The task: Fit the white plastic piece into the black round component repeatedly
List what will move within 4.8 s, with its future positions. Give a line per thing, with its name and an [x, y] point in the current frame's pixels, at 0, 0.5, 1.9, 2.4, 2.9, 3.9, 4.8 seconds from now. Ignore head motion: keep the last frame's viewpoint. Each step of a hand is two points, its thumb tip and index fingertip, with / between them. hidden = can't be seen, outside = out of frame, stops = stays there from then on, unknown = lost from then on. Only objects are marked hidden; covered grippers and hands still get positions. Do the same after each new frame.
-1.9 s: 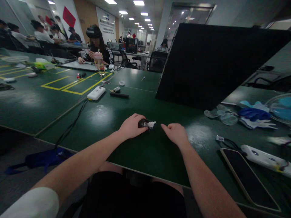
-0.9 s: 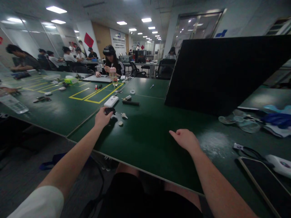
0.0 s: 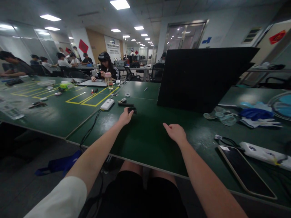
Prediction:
black round housing: [132, 110] [165, 125] [151, 127] [149, 126] [149, 127] [149, 127] [110, 112]
white plastic piece with shaft: hidden hidden [162, 126] [165, 128] [160, 123] [156, 128] [118, 116]
white gear disc: hidden hidden [152, 128] [149, 126] [151, 128] [151, 128] [118, 123]
left hand: [133, 111]/[130, 108] [164, 124]/[163, 120] [152, 131]/[154, 124] [149, 129]/[150, 121] [151, 130]/[151, 123] [152, 132]/[151, 125] [110, 116]/[110, 110]
right hand: [165, 125]/[168, 134] [168, 126]/[167, 125] [155, 125]/[154, 122] [166, 130]/[163, 126] [160, 123]/[160, 121] [167, 118]/[169, 132] [165, 121]/[167, 132]

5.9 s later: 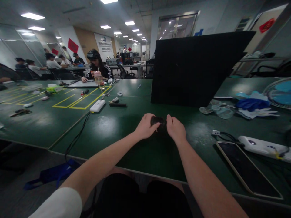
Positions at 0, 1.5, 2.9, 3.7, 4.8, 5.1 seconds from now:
black round housing: [157, 122] [141, 128] [140, 125] [141, 128] [103, 117] [94, 115]
white plastic piece with shaft: hidden hidden [151, 125] [149, 129] [107, 122] [103, 120]
white gear disc: hidden [145, 129] [142, 126] [143, 128] [147, 133] [148, 134]
left hand: [157, 123]/[155, 117] [144, 133]/[146, 126] [142, 129]/[142, 122] [144, 131]/[144, 124] [99, 124]/[105, 120] [96, 117]/[93, 112]
right hand: [168, 115]/[166, 123] [146, 128]/[145, 127] [153, 126]/[152, 124] [149, 124]/[153, 132] [159, 117]/[161, 129] [161, 116]/[161, 128]

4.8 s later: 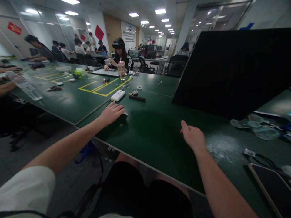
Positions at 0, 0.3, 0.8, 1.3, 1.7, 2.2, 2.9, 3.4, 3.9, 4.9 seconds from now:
black round housing: [124, 108] [116, 104] [168, 125] [158, 112] [156, 119] [158, 123] [161, 128] [161, 128] [160, 126] [158, 125]
white plastic piece with shaft: [126, 113] [123, 111] [123, 111] [123, 111] [174, 130] hidden hidden [182, 131] [170, 130] [166, 128]
white gear disc: [167, 133] [168, 135] [168, 135] [168, 135] [168, 135] [176, 135] [164, 130] [163, 129] [162, 127] [161, 127]
left hand: [120, 114]/[126, 112] [117, 107]/[115, 101] [167, 128]/[166, 121] [160, 115]/[158, 110] [158, 123]/[158, 115] [158, 127]/[160, 119] [162, 133]/[165, 126] [162, 132]/[165, 125] [162, 130]/[163, 124] [161, 131]/[162, 123]
right hand: [183, 121]/[181, 133] [187, 120]/[182, 133] [194, 119]/[186, 132] [183, 124]/[183, 127] [172, 130]/[170, 128] [169, 135]/[169, 134] [169, 133]/[164, 132] [173, 130]/[174, 128] [172, 132]/[168, 129] [183, 121]/[183, 136]

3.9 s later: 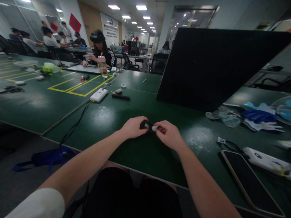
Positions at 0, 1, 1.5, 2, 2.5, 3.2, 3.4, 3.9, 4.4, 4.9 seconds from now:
black round housing: [145, 125] [143, 124] [99, 112] [87, 103] [128, 110] [140, 110] [140, 114] [143, 121] [145, 125] [147, 127]
white plastic piece with shaft: [155, 128] [151, 126] [103, 108] [103, 109] [126, 117] [157, 128] [158, 128] hidden hidden hidden
white gear disc: [147, 125] [146, 125] [150, 128] [154, 132] [154, 132] [154, 132] [154, 132] [154, 132] [151, 125] [149, 128]
left hand: [147, 129]/[148, 122] [147, 130]/[147, 121] [100, 117]/[103, 110] [90, 107]/[85, 99] [129, 111]/[125, 106] [142, 113]/[139, 106] [141, 117]/[138, 110] [143, 124]/[144, 116] [147, 129]/[148, 122] [149, 132]/[150, 124]
right hand: [157, 130]/[154, 127] [166, 118]/[167, 133] [164, 119]/[165, 132] [163, 121]/[164, 132] [168, 117]/[166, 130] [159, 125]/[159, 125] [158, 129]/[155, 125] [152, 133]/[153, 131] [153, 126]/[151, 129] [160, 120]/[157, 119]

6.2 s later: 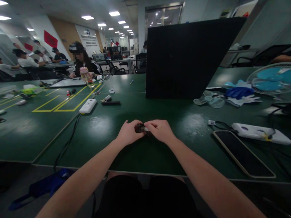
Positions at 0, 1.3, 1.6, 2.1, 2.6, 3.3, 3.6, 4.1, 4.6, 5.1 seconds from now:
black round housing: [140, 128] [80, 114] [113, 110] [157, 122] [134, 119] [140, 128] stops
white plastic piece with shaft: [147, 129] [99, 119] [99, 119] [99, 119] [99, 119] [99, 119] [99, 119] [151, 121] [146, 127] [146, 128]
white gear disc: [143, 129] [98, 126] [108, 127] [126, 130] [144, 132] [143, 128] [139, 125] [141, 127] stops
left hand: [144, 133]/[142, 125] [85, 115]/[78, 113] [116, 111]/[112, 109] [159, 126]/[156, 118] [133, 122]/[132, 116] [143, 132]/[143, 124] [140, 129]/[139, 122] [142, 131]/[141, 124] stops
right hand: [145, 123]/[146, 129] [160, 112]/[157, 120] [161, 112]/[157, 121] [172, 106]/[165, 115] [143, 134]/[142, 132] [144, 126]/[143, 126] [162, 113]/[166, 122] [150, 121]/[149, 120] [145, 126]/[148, 128] [148, 126]/[149, 128]

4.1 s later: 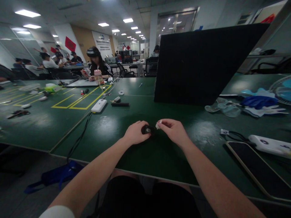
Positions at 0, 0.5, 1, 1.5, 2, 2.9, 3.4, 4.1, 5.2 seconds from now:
black round housing: [146, 130] [145, 129] [146, 130] [132, 126] [99, 117] [172, 132] [133, 116] [144, 124] [143, 125]
white plastic piece with shaft: [158, 125] [153, 131] [154, 131] [141, 127] [105, 123] [124, 129] [158, 138] [158, 138] [164, 144]
white gear disc: [148, 130] [148, 130] [148, 130] [135, 127] hidden hidden [151, 141] [156, 126] [143, 125]
left hand: [149, 134]/[149, 127] [150, 134]/[149, 127] [150, 135]/[150, 128] [137, 131]/[136, 124] [99, 123]/[105, 118] [175, 139]/[173, 130] [135, 115]/[131, 113] [146, 127]/[146, 119] [144, 128]/[143, 120]
right hand: [158, 125]/[156, 123] [153, 129]/[155, 132] [156, 130]/[156, 132] [165, 118]/[168, 132] [158, 123]/[162, 135] [179, 112]/[175, 125] [149, 144]/[148, 131] [157, 127]/[157, 132] [155, 137]/[163, 140]

